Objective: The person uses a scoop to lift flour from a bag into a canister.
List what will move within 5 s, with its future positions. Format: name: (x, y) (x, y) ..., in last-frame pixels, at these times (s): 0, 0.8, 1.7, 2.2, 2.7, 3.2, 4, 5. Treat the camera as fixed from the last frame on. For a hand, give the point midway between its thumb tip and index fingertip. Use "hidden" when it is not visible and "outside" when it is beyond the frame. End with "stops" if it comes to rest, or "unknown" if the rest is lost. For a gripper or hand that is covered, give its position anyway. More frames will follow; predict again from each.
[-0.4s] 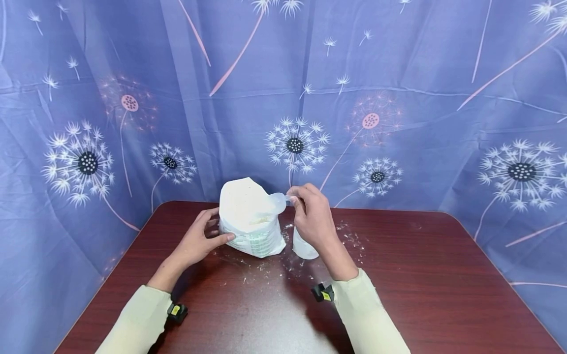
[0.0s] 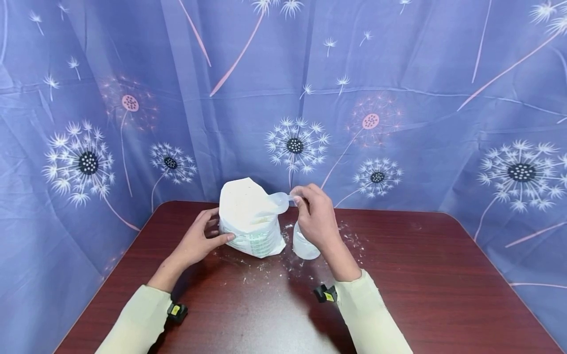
translucent plastic scoop: (279, 203) (291, 203) (306, 203) (319, 206) (335, 210) (334, 212) (328, 219) (326, 220)
right hand: (296, 197) (311, 197) (329, 196) (341, 201) (357, 203) (355, 206) (346, 211) (341, 210)

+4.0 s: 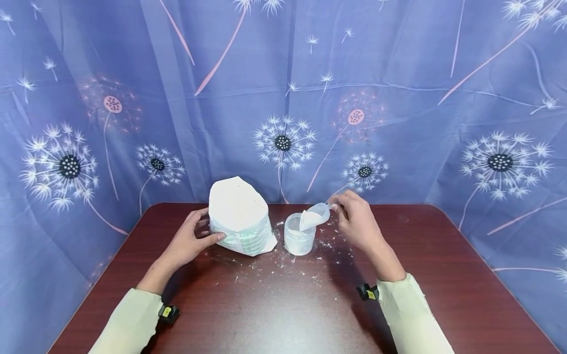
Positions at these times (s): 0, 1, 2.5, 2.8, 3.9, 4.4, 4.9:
translucent plastic scoop: (317, 214) (315, 216) (319, 208) (317, 206) (294, 201) (281, 198) (272, 198)
right hand: (334, 206) (329, 205) (336, 198) (335, 197) (315, 193) (299, 191) (287, 190)

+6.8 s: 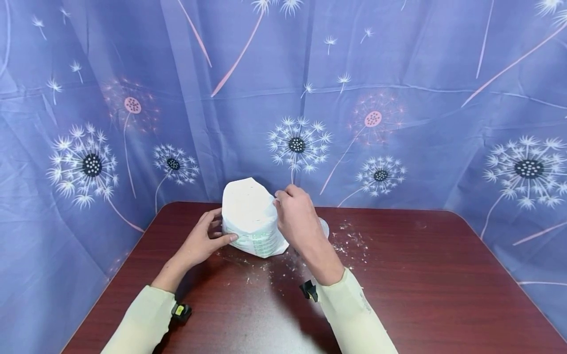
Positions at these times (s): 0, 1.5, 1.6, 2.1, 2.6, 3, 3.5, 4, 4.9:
translucent plastic scoop: (272, 206) (260, 208) (260, 208) (260, 208) (262, 207) (266, 206) (271, 206) (273, 203) (283, 202)
right hand: (278, 199) (263, 209) (263, 209) (264, 208) (267, 207) (272, 202) (279, 197) (285, 197) (301, 195)

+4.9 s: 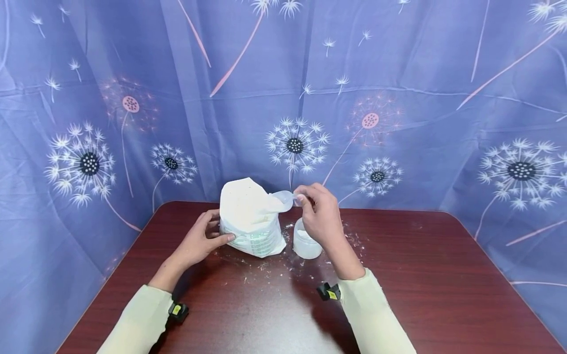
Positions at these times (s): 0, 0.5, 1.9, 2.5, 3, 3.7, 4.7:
translucent plastic scoop: (281, 202) (296, 200) (333, 206) (334, 213) (333, 217) stops
right hand: (299, 195) (316, 194) (356, 199) (354, 205) (351, 208) (346, 210) (345, 207)

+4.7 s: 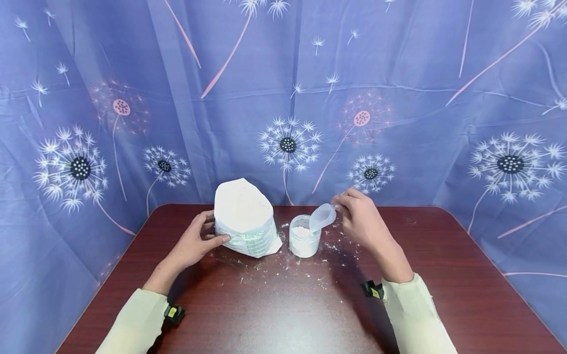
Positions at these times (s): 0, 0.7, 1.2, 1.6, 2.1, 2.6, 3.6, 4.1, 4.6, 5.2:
translucent plastic scoop: (323, 216) (326, 211) (323, 204) (318, 201) (307, 197) (295, 196) (277, 195) (271, 196) (265, 198) (261, 199)
right hand: (338, 205) (345, 202) (342, 196) (337, 195) (327, 191) (314, 189) (292, 188) (283, 189) (276, 192) (270, 193)

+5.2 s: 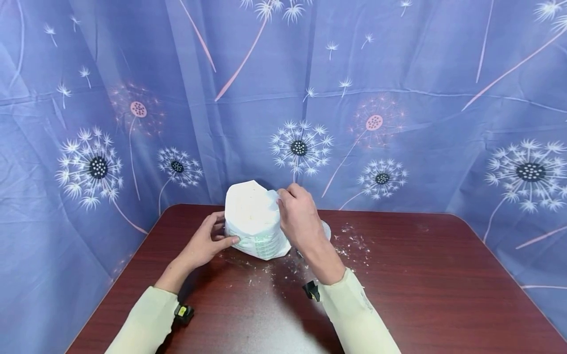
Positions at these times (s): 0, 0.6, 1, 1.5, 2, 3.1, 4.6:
translucent plastic scoop: (272, 202) (269, 204) (267, 203) (265, 203) (261, 206) (262, 206) (274, 207)
right hand: (281, 196) (276, 198) (272, 203) (270, 205) (265, 205) (266, 204) (282, 198)

